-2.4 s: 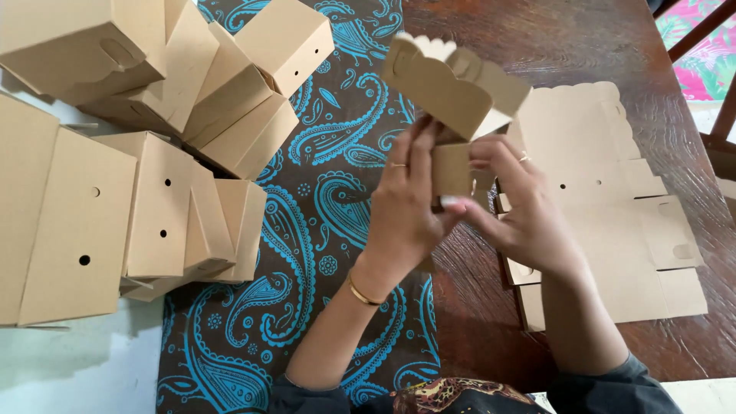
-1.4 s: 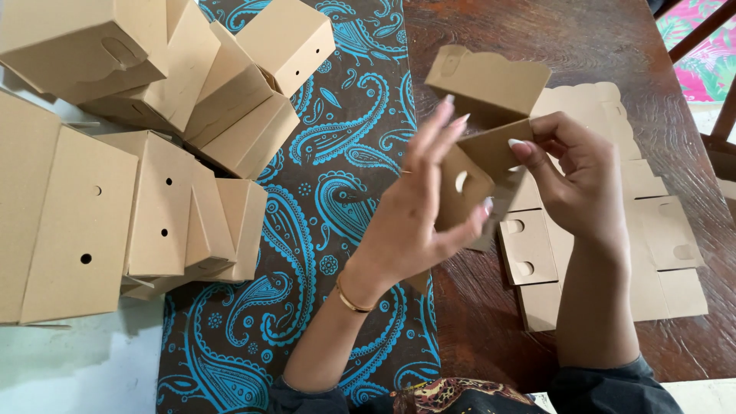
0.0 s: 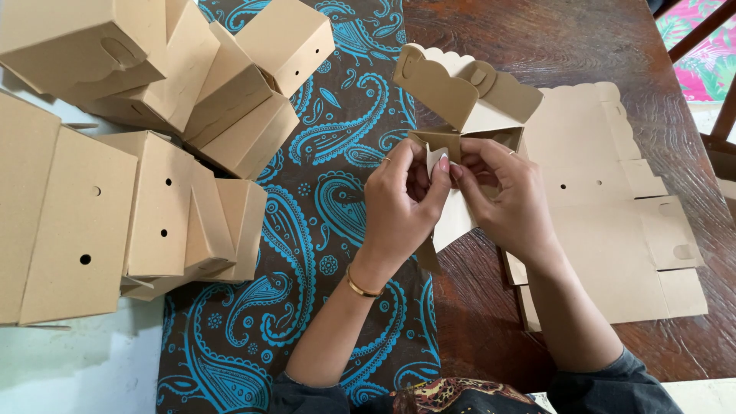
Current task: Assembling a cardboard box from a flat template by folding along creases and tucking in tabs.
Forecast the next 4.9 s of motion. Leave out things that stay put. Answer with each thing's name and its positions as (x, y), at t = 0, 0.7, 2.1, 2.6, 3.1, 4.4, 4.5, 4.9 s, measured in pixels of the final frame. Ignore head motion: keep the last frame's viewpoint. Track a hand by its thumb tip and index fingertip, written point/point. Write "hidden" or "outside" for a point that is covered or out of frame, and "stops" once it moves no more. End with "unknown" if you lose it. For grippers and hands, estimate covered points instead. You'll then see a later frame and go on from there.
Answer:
brown cardboard box with scalloped lid: (460, 155) (451, 155) (451, 173) (459, 184) (432, 144) (420, 150) (409, 156) (389, 213)
left hand: (441, 159)/(430, 174) (446, 158)/(435, 164) (442, 161)/(443, 147) (398, 162)/(401, 132) (419, 188)/(423, 159) (388, 161)/(391, 169) (396, 162)/(400, 155) (409, 170)/(416, 144)
right hand: (454, 164)/(453, 148) (462, 162)/(460, 135) (456, 180)/(452, 147) (514, 132)/(512, 146) (520, 124)/(521, 118) (506, 151)/(502, 147) (488, 180)/(488, 163) (436, 198)/(443, 159)

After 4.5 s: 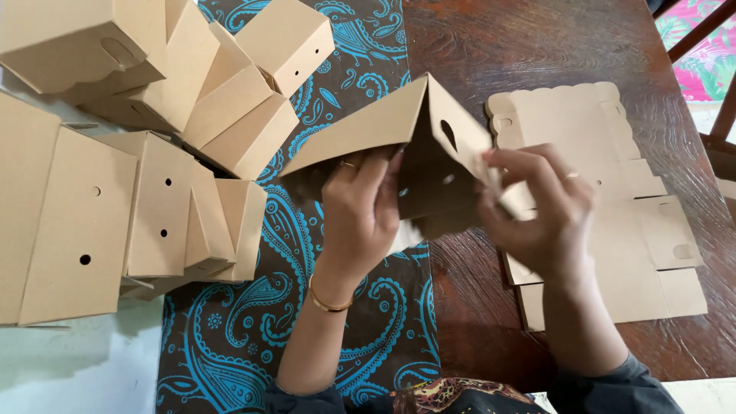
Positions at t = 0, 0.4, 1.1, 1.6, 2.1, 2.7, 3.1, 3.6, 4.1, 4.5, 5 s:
brown cardboard box with scalloped lid: (408, 155) (389, 213) (408, 212) (411, 210) (411, 207) (415, 209) (407, 209) (433, 201) (515, 190) (466, 179) (470, 173)
left hand: (395, 162)/(400, 155) (409, 170)/(415, 144) (430, 160)/(431, 139) (433, 166)/(440, 139) (433, 166)/(433, 132) (438, 168)/(443, 136) (447, 182)/(458, 145) (462, 196)/(465, 147) (436, 172)/(404, 103) (448, 170)/(381, 96) (478, 195)/(436, 113)
right hand: (488, 180)/(488, 162) (435, 198)/(442, 159) (453, 158)/(460, 162) (454, 156)/(464, 162) (459, 143)/(470, 133) (465, 156)/(489, 105) (459, 157)/(481, 109) (465, 161)/(482, 108) (611, 104)/(580, 89) (557, 108)/(557, 98) (503, 158)/(514, 135)

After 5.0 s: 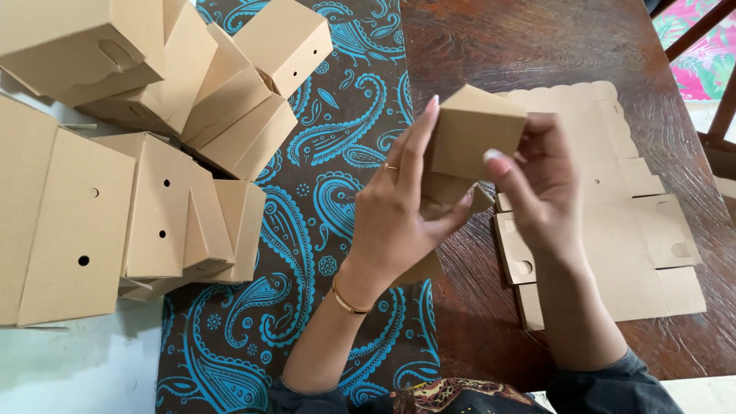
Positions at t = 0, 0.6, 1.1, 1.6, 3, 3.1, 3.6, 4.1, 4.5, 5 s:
brown cardboard box with scalloped lid: (466, 173) (513, 230) (498, 218) (495, 213) (470, 209) (469, 209) (470, 209) (469, 210) (466, 213) (472, 211)
left hand: (473, 195)/(430, 113) (530, 262)/(465, 142) (483, 218)/(454, 123) (476, 208)/(456, 125) (444, 159)/(430, 180) (444, 158)/(431, 179) (443, 159)/(430, 181) (443, 161)/(426, 180) (442, 166)/(423, 182) (448, 160)/(439, 164)
right hand: (498, 158)/(509, 134) (562, 166)/(559, 150) (511, 142)/(513, 127) (528, 133)/(530, 125) (465, 155)/(459, 144) (464, 154)/(458, 143) (460, 156)/(454, 146) (462, 163)/(454, 149) (461, 168)/(452, 156) (470, 163)/(465, 149)

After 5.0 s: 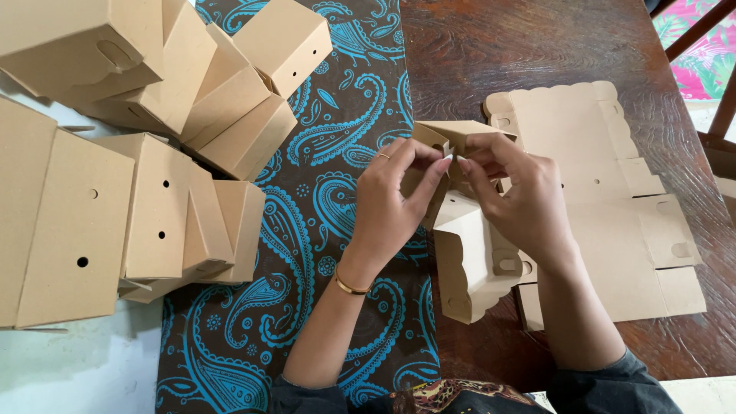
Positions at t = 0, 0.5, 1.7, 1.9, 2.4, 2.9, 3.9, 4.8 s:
brown cardboard box with scalloped lid: (471, 210) (469, 205) (420, 156) (385, 90) (417, 132) (404, 225) (398, 182) (418, 162)
left hand: (447, 160)/(438, 164) (451, 161)/(425, 110) (399, 140)/(363, 103) (362, 123)/(315, 118) (379, 136)/(352, 123) (372, 178)/(335, 153) (358, 170)/(344, 176) (360, 161)/(354, 138)
right hand: (469, 162)/(464, 149) (460, 169)/(449, 148) (459, 175)/(454, 158) (448, 191)/(448, 145) (450, 173)/(444, 184) (436, 176)/(437, 155) (441, 154)/(446, 151) (458, 143)/(457, 118)

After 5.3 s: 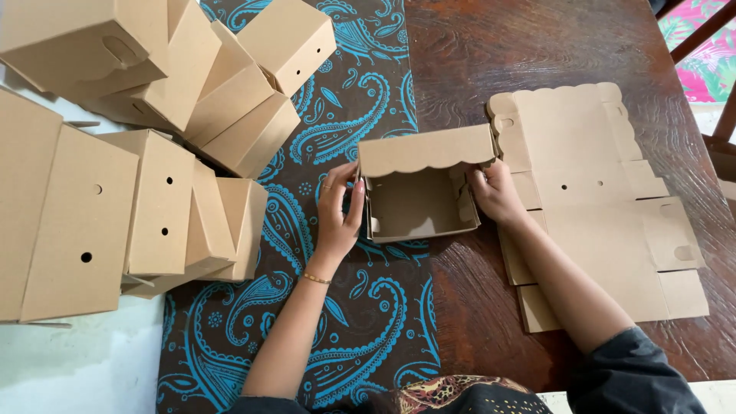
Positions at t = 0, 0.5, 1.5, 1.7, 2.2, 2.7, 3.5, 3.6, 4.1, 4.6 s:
brown cardboard box with scalloped lid: (423, 182) (424, 181) (420, 189) (417, 189) (417, 191) (414, 192) (408, 143) (407, 146) stops
left hand: (360, 183)/(363, 163) (355, 185)/(358, 167) (361, 190)/(362, 159) (365, 208)/(354, 155) (377, 244)/(359, 160) (377, 231)/(355, 158) (371, 191)/(368, 169) (368, 190)/(366, 176) (358, 187)/(357, 179) (370, 193)/(349, 160)
right hand: (466, 164)/(460, 179) (468, 163)/(478, 161) (446, 185)/(449, 144) (457, 189)/(458, 135) (474, 219)/(453, 151) (468, 223)/(452, 151) (456, 168)/(453, 166) (457, 169)/(455, 168) (453, 171)/(453, 166) (443, 181)/(463, 140)

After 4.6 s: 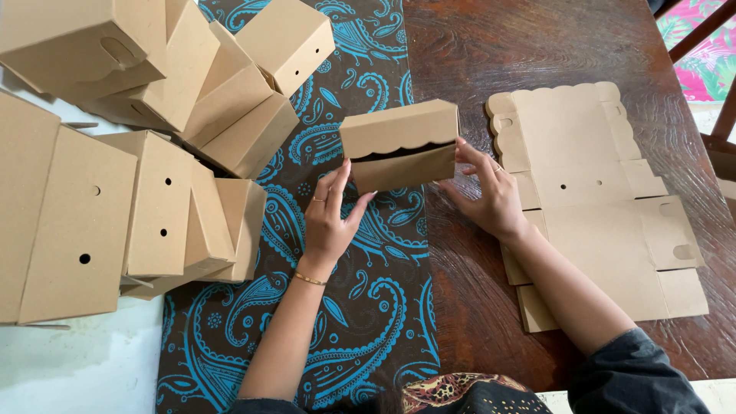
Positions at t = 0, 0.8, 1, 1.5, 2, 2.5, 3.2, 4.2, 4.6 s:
right hand: (442, 182)/(461, 140) (450, 180)/(458, 141) (441, 185)/(462, 139) (437, 191)/(463, 135) (436, 194)/(472, 132) (431, 195)/(475, 126) (433, 190)/(470, 129) (445, 175)/(448, 164) (449, 174)/(445, 167)

